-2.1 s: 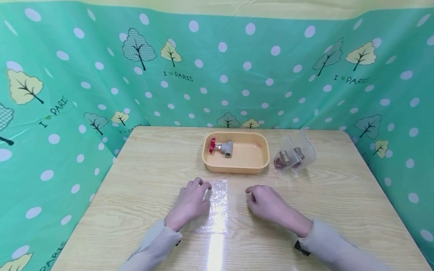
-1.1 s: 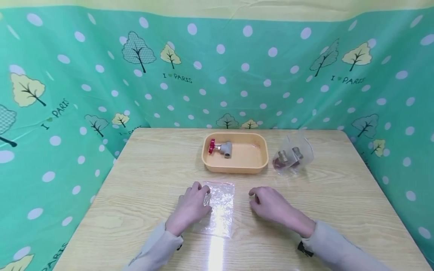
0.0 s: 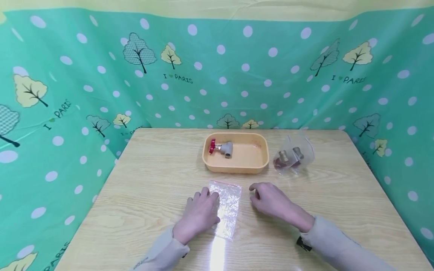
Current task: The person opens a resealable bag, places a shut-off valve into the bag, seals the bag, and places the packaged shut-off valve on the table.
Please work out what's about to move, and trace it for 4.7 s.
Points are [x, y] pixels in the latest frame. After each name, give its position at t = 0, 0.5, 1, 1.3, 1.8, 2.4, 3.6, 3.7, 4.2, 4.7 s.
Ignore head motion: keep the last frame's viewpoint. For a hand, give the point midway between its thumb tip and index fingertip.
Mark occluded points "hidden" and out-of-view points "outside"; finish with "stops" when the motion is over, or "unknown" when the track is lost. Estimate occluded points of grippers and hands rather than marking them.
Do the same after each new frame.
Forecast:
clear resealable plastic bag: [221, 209] [226, 210] [227, 210] [229, 209] [231, 208] [233, 207] [237, 204] [237, 203] [238, 201] [239, 198]
left hand: [216, 212] [221, 216] [221, 220] [222, 220] [226, 217] [225, 211] [232, 209] [233, 207] [234, 205] [235, 199]

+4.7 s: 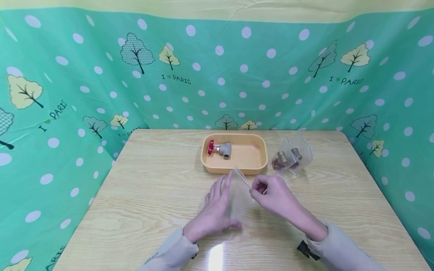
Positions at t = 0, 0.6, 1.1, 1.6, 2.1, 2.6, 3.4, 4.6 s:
clear resealable plastic bag: [238, 199] [238, 196] [239, 195] [239, 194] [239, 194] [238, 193] [238, 193] [239, 185]
left hand: [234, 200] [235, 194] [239, 186] [241, 184] [240, 184] [241, 185] [240, 186] [235, 188]
right hand: [251, 194] [246, 192] [243, 193] [243, 194] [243, 181] [243, 184] [243, 183] [248, 175]

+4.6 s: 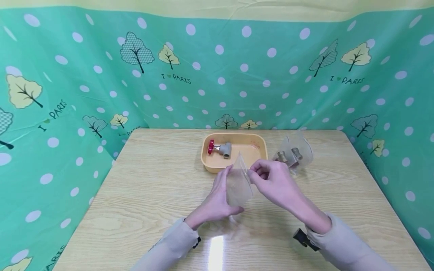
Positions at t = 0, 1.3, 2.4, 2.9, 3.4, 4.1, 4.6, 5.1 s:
clear resealable plastic bag: [239, 185] [237, 195] [239, 191] [240, 191] [237, 189] [237, 186] [236, 183] [241, 179]
left hand: [235, 188] [238, 178] [226, 183] [241, 181] [238, 181] [235, 182] [237, 183] [238, 191]
right hand: [248, 175] [242, 181] [253, 181] [249, 181] [247, 180] [242, 173] [236, 191] [242, 184]

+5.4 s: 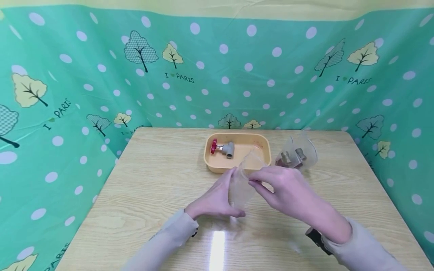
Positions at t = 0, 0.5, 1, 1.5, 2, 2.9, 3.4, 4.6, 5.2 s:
clear resealable plastic bag: [245, 180] [242, 186] [242, 189] [243, 189] [247, 189] [248, 190] [243, 188] [240, 190] [239, 190]
left hand: [240, 190] [246, 177] [247, 182] [247, 184] [246, 186] [246, 186] [247, 184] [245, 186] [244, 189]
right hand: [247, 184] [240, 194] [248, 173] [254, 177] [256, 172] [255, 172] [254, 172] [258, 134] [250, 128]

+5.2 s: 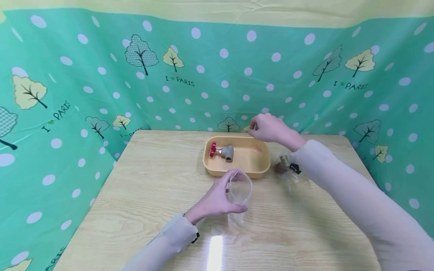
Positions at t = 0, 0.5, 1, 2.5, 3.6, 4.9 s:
grey shut-off valve with red handwheel: [222, 152] [222, 152] [222, 152] [228, 154] [237, 156] [237, 157]
right hand: [249, 132] [236, 139] [228, 153] [233, 157] [241, 159] [241, 156]

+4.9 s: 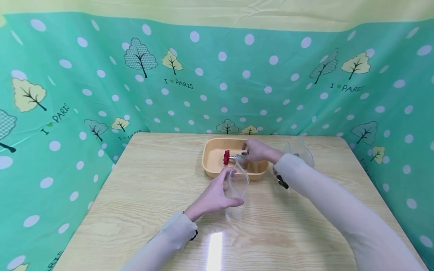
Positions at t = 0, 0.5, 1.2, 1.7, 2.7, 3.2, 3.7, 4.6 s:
grey shut-off valve with red handwheel: [236, 158] [235, 158] [243, 152] [251, 144] [246, 164] [246, 168] [248, 170] [244, 174]
right hand: [240, 158] [241, 162] [242, 149] [249, 138] [244, 157] [247, 162] [250, 164] [244, 167]

